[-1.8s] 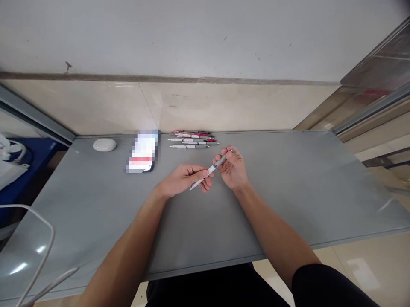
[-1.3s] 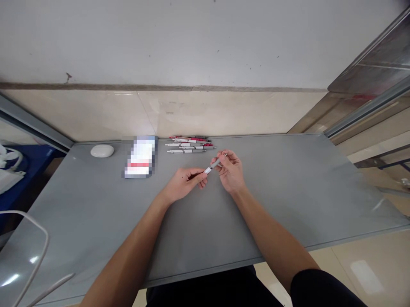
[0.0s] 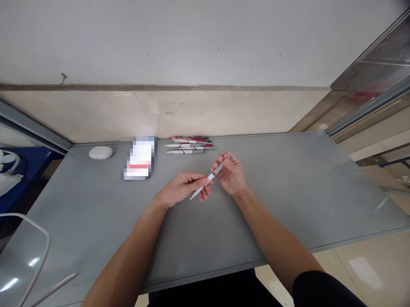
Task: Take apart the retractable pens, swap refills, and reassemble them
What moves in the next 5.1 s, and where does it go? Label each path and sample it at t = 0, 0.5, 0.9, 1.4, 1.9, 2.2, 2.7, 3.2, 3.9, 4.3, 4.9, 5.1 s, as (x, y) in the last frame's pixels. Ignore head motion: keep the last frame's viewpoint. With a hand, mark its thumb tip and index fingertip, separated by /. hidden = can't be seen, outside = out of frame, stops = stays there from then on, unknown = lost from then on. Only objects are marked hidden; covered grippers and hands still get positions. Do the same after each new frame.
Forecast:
left hand: (209, 180)/(213, 189) (208, 178)/(210, 184) (209, 178)/(212, 184) (208, 177)/(209, 182) (210, 179)/(213, 185) (209, 178)/(211, 178) (211, 180)/(213, 187) (209, 179)/(211, 183) (210, 178)/(211, 178) (210, 177)/(212, 186) (209, 176)/(210, 179) (209, 177)/(210, 186)

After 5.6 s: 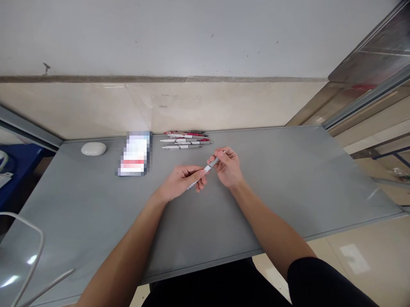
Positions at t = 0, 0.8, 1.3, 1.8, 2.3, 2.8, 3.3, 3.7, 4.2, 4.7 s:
white retractable pen with gray grip: (206, 170) (206, 169) (206, 169) (207, 171) (208, 167) (208, 169) (197, 151) (200, 150) (199, 153) (224, 157)
left hand: (207, 173)/(207, 182) (206, 173)/(208, 180) (205, 171)/(209, 180) (207, 173)/(209, 181) (207, 171)/(208, 181) (208, 174)/(207, 179) (200, 155)/(201, 154) (195, 147)/(192, 149) (200, 157)/(201, 151) (198, 170)/(198, 158)
right hand: (218, 152)/(221, 156) (219, 152)/(220, 155) (219, 155)/(219, 152) (218, 156)/(223, 156) (219, 153)/(221, 152) (219, 156)/(221, 155) (223, 145)/(217, 147) (211, 153)/(207, 151) (220, 146)/(220, 142) (241, 141)/(240, 140)

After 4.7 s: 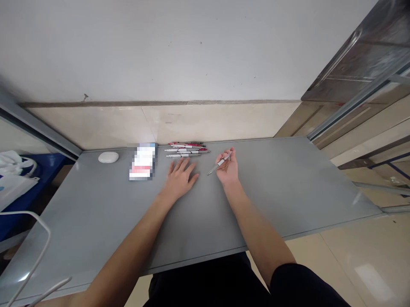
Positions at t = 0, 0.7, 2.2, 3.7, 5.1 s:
right hand: (233, 150)/(232, 149) (240, 155)/(236, 160) (240, 156)/(239, 162) (239, 156)/(238, 162) (246, 156)/(239, 160)

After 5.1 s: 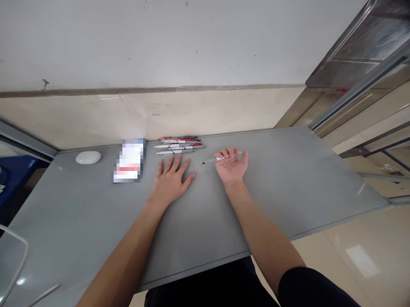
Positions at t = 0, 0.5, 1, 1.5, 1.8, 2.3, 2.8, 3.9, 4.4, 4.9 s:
white retractable pen with gray grip: (220, 158) (218, 159) (212, 162) (205, 162) (211, 166) (222, 142) (222, 136) stops
left hand: (193, 175)/(189, 160) (198, 173)/(197, 157) (199, 170)/(201, 161) (195, 170)/(198, 164) (195, 171)/(198, 165) (190, 170)/(188, 157) stops
right hand: (245, 150)/(238, 155) (242, 148)/(234, 155) (233, 148)/(225, 158) (208, 164)/(202, 156) (208, 168)/(199, 167) (223, 143)/(218, 143) (223, 136)/(218, 136) (221, 134)/(220, 135) (200, 171)/(198, 162) (201, 171)/(198, 161)

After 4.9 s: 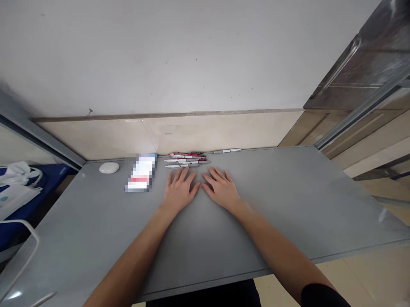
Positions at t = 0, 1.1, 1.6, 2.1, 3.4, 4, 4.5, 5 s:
white retractable pen with gray grip: (183, 165) (190, 167) (196, 180) (197, 183) (203, 182) (202, 185) stops
left hand: (197, 183)/(196, 172) (190, 168)/(194, 165) (198, 174)/(202, 173) (202, 183)/(202, 179) (205, 185)/(206, 183) (204, 185)/(206, 191) (205, 186)/(207, 185) (204, 185)/(208, 193)
right hand: (204, 185)/(203, 175) (206, 179)/(204, 170) (208, 163)/(202, 163) (207, 170)/(209, 169) (211, 168)/(214, 168) (209, 169)/(211, 168) (213, 168)/(216, 169) (212, 169)/(213, 168)

